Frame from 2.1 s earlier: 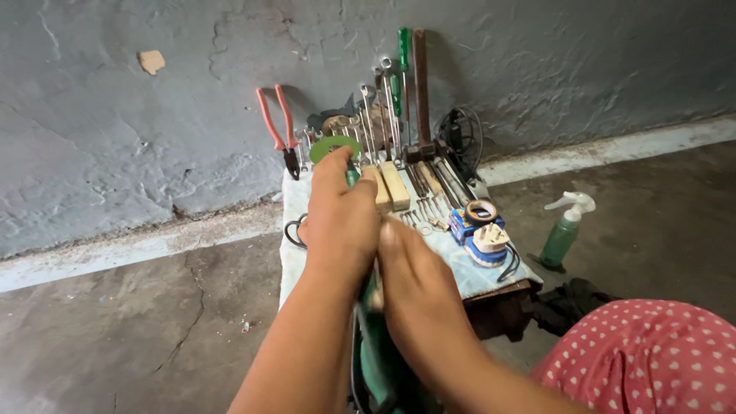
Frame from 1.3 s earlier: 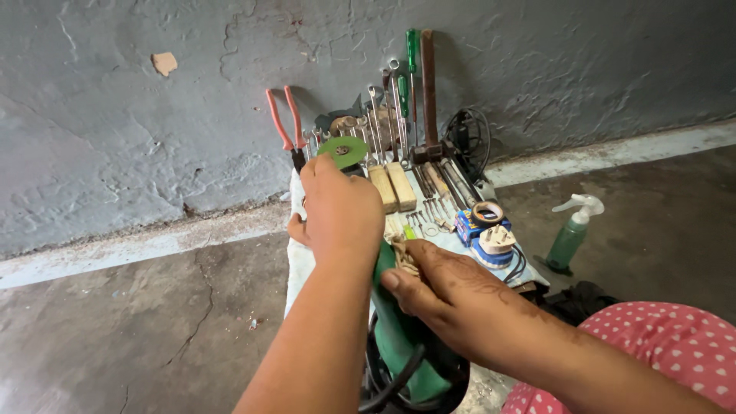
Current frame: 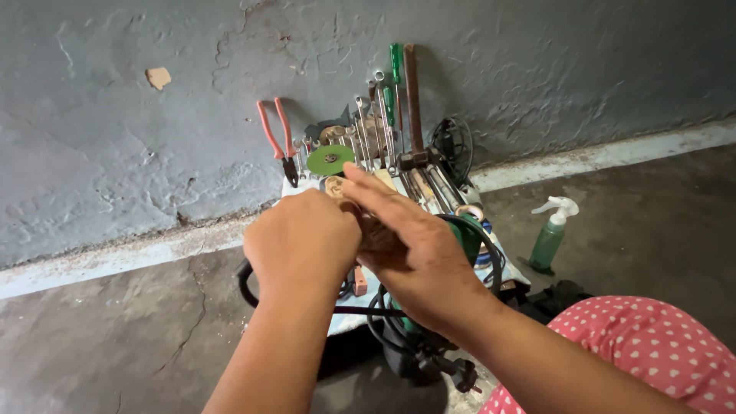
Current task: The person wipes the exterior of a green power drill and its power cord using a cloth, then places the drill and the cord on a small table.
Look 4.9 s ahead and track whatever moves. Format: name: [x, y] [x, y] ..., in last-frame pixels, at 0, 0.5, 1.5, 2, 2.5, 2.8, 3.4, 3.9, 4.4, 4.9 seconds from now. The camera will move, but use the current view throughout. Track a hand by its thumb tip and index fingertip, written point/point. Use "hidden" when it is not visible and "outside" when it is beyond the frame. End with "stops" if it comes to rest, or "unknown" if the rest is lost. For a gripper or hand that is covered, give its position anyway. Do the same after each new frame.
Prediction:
green corded power drill: [431, 287] [416, 274] [410, 267] [415, 276] [423, 269] [426, 274] [421, 283] [420, 286] [395, 297] [398, 311]
beige wiping cloth: [357, 207] [425, 238] [427, 237] [433, 237] [446, 229] [482, 232] [453, 242] [462, 235] [434, 303] [400, 207]
left hand: [334, 212]/[323, 229] [333, 203]/[320, 226] [336, 201]/[326, 222] [347, 193]/[334, 211] [345, 197]/[339, 212] [354, 195]/[351, 204] [354, 191]/[351, 202] [353, 196]/[350, 208] [374, 212]/[297, 183] [395, 216]/[350, 194]
right hand: [355, 255]/[347, 187] [412, 270]/[410, 203] [433, 277]/[407, 206] [429, 283]/[418, 211] [422, 231]/[425, 238] [475, 197]/[461, 238] [441, 222]/[404, 242] [436, 232]/[411, 252] [410, 257]/[398, 265] [411, 196]/[391, 182]

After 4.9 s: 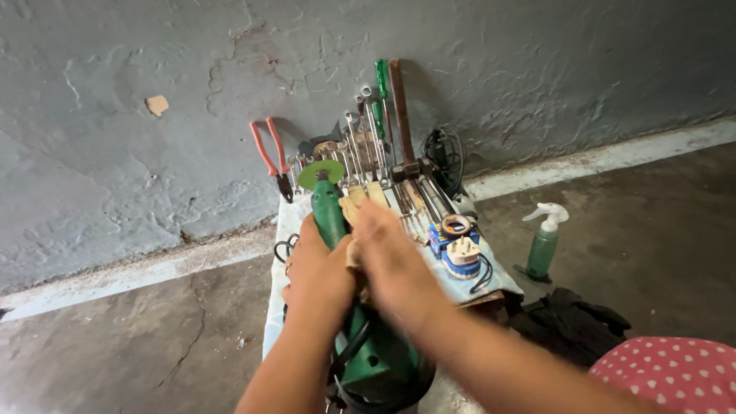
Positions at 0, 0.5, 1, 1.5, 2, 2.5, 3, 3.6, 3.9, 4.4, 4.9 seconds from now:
green corded power drill: [362, 334] [360, 328] [376, 324] [367, 307] [378, 308] [375, 302] [379, 294] [363, 317] [367, 318] [375, 298] [382, 280]
beige wiping cloth: [354, 230] [378, 288] [396, 286] [402, 262] [394, 247] [386, 231] [439, 197] [386, 261] [382, 237] [423, 302] [384, 307]
left hand: [356, 237]/[316, 216] [325, 236]/[286, 225] [294, 241]/[232, 292] [337, 256]/[218, 259] [417, 262]/[382, 233] [381, 277]/[364, 237] [379, 255]/[350, 254] [360, 255]/[349, 261] [361, 256]/[353, 258] [361, 252]/[353, 254] [356, 259]/[348, 267]
right hand: [360, 220]/[348, 204] [392, 296]/[373, 268] [395, 372]/[374, 270] [400, 308]/[376, 263] [414, 298]/[380, 239] [413, 290]/[379, 240] [448, 203]/[455, 184] [391, 286]/[394, 266] [390, 255]/[390, 238] [425, 287]/[419, 276] [357, 337]/[348, 306]

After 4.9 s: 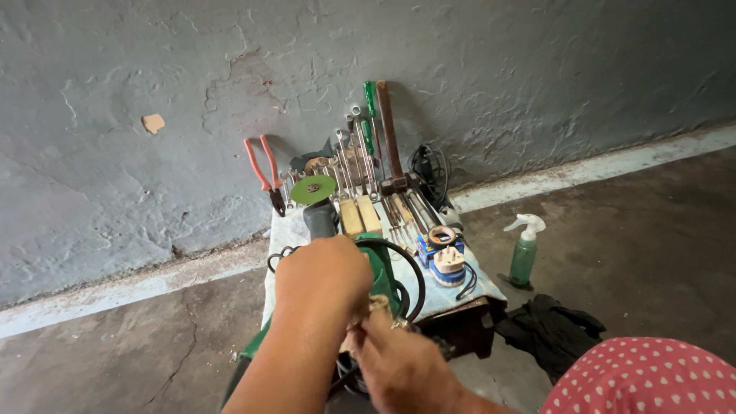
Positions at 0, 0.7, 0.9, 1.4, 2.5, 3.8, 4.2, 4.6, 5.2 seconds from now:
green corded power drill: [377, 287] [367, 304] [367, 303] [372, 314] [375, 326] [343, 326] [319, 362] [323, 369] [285, 354]
beige wiping cloth: [379, 313] [385, 312] [388, 328] [399, 274] [411, 269] [387, 374] [396, 370] [413, 396] [416, 361]
left hand: [353, 268]/[344, 276] [365, 264]/[343, 266] [372, 268]/[354, 251] [380, 276]/[366, 257] [373, 267]/[364, 269] [311, 279]/[284, 299] [278, 314]/[279, 319] [285, 320]/[278, 326] [219, 312]/[247, 289]
right hand: [355, 343]/[346, 313] [391, 311]/[396, 304] [396, 334]/[399, 320] [385, 276]/[375, 250] [393, 293]/[392, 259] [379, 303]/[389, 318] [388, 312]/[394, 333] [391, 350]/[377, 385] [418, 308]/[417, 323]

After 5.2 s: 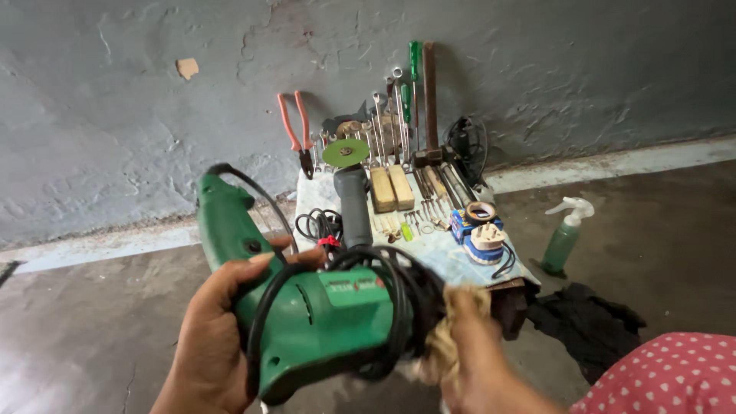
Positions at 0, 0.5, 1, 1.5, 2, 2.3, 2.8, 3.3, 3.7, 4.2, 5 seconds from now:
green corded power drill: [322, 316] [289, 303] [283, 300] [267, 320] [283, 302] [288, 303] [291, 299] [285, 299] [286, 300] [288, 300] [294, 302]
beige wiping cloth: [449, 339] [418, 256] [417, 235] [265, 274] [308, 254] [288, 235] [362, 289] [341, 227] [390, 279] [385, 230] [397, 223]
left hand: [257, 264]/[284, 243] [247, 280]/[255, 271] [241, 279]/[248, 268] [240, 283]/[249, 273] [245, 287]/[250, 274] [246, 289]/[253, 277] [246, 289]/[252, 279] [243, 289]/[248, 279] [243, 291]/[249, 280] [243, 295]/[250, 282] [244, 298]/[254, 283]
right hand: [456, 286]/[451, 301] [398, 226]/[407, 228] [397, 214]/[412, 216] [252, 283]/[252, 240] [313, 266]/[301, 253] [289, 251]/[281, 240] [370, 301]/[360, 292] [356, 250]/[342, 230] [404, 297]/[394, 276] [393, 275]/[388, 241] [401, 252]/[395, 231]

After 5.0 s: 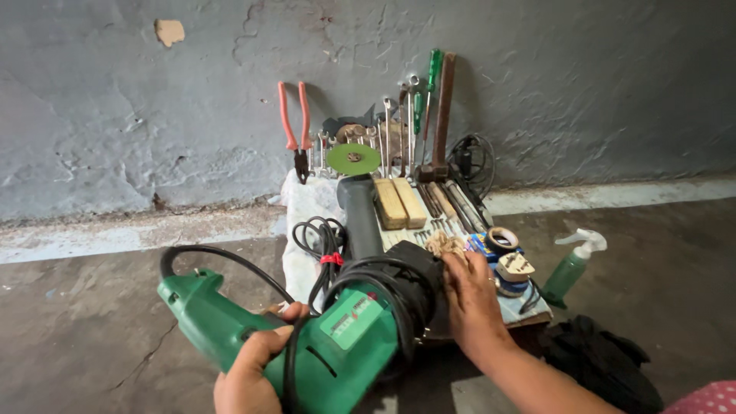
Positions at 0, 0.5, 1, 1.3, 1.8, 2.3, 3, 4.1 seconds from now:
green corded power drill: [339, 339] [333, 340] [331, 339] [328, 336] [327, 344] [330, 346] [331, 342] [329, 351]
beige wiping cloth: [446, 246] [458, 252] [431, 242] [442, 283] [388, 240] [439, 292] [436, 250] [437, 308]
right hand: [448, 279]/[444, 255] [462, 270]/[458, 247] [438, 232]/[438, 239] [445, 257]/[434, 269] [386, 245]/[382, 229] [439, 311]/[441, 273] [447, 258]/[433, 250] [438, 328]/[442, 309]

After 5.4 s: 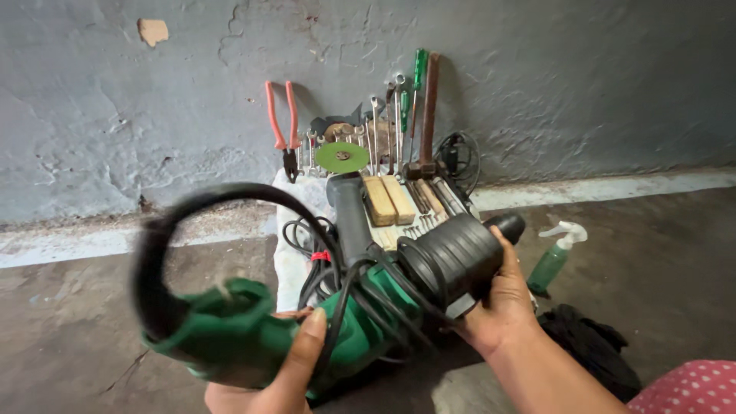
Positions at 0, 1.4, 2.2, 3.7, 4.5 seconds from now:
green corded power drill: [351, 316] [358, 328] [355, 335] [366, 334] [381, 336]
beige wiping cloth: hidden [393, 262] [406, 264] [494, 292] [452, 287]
left hand: [317, 328]/[296, 322] [341, 323]/[306, 306] [334, 328]/[303, 311] [329, 323]/[269, 310] [352, 318]/[285, 322]
right hand: [494, 226]/[461, 231] [415, 269]/[413, 256] [415, 257]/[403, 251] [482, 322]/[484, 312] [468, 291]/[452, 264]

